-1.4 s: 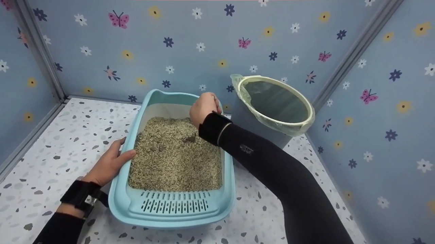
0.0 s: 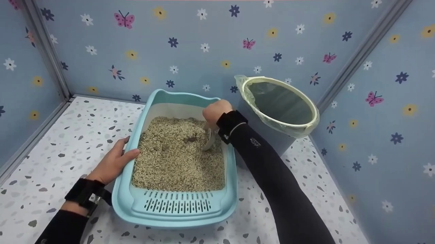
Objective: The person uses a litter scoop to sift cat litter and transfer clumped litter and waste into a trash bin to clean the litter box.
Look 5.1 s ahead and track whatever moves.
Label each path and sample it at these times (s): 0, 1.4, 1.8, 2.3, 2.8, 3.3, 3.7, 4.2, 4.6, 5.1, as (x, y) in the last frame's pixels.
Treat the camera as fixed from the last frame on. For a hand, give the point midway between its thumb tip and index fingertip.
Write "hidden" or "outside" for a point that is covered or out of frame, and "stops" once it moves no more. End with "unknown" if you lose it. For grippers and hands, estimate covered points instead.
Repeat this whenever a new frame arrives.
cream slotted litter scoop: (209, 136) (180, 140) (177, 144) (171, 144) (171, 144) (172, 144) (172, 144) (170, 142) (173, 134) (181, 132)
round brown litter clump: (191, 140) (176, 140) (173, 142) (168, 141) (169, 142) (169, 141) (169, 141) (171, 137) (179, 131) (187, 132)
right hand: (207, 120) (184, 139) (181, 141) (176, 142) (172, 143) (175, 143) (176, 142) (177, 138) (182, 135) (192, 138)

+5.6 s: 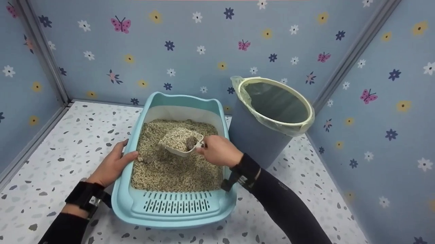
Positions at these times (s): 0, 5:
cream slotted litter scoop: (186, 145) (199, 154)
round brown litter clump: (192, 142) (196, 158)
right hand: (192, 146) (207, 160)

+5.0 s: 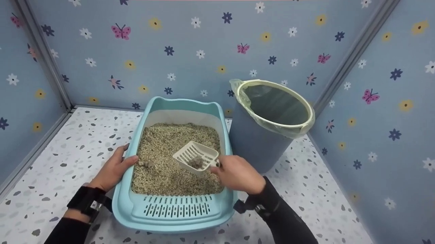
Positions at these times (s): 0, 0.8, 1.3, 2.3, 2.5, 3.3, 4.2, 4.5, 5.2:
cream slotted litter scoop: (199, 158) (194, 144) (200, 129) (270, 91) (270, 94) (270, 91) (235, 98) (210, 132) (168, 179)
round brown litter clump: (196, 162) (192, 148) (196, 133) (267, 96) (268, 102) hidden hidden hidden hidden
right hand: (207, 164) (203, 151) (210, 138) (284, 104) (285, 107) (288, 101) (249, 112) (226, 135) (183, 174)

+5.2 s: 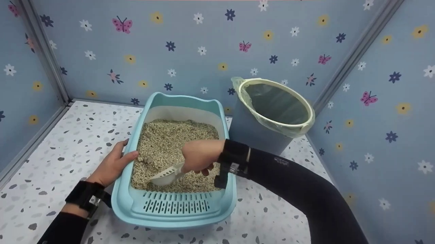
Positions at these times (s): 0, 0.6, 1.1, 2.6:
cream slotted litter scoop: (169, 176) (147, 166) (155, 146) (162, 131)
right hand: (183, 170) (158, 161) (160, 151) (168, 137)

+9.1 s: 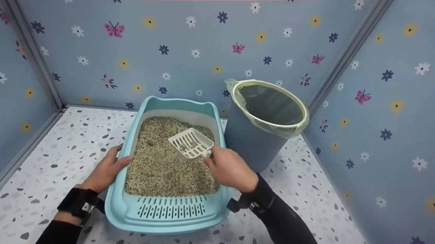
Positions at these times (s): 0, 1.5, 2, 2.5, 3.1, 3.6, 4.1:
cream slotted litter scoop: (193, 145) (266, 95) (271, 96) (269, 95) (210, 116) (181, 145) (178, 149)
small elongated waste clump: (189, 146) (263, 98) hidden hidden hidden hidden hidden
right hand: (200, 151) (272, 106) (281, 106) (283, 107) (221, 128) (189, 151) (187, 160)

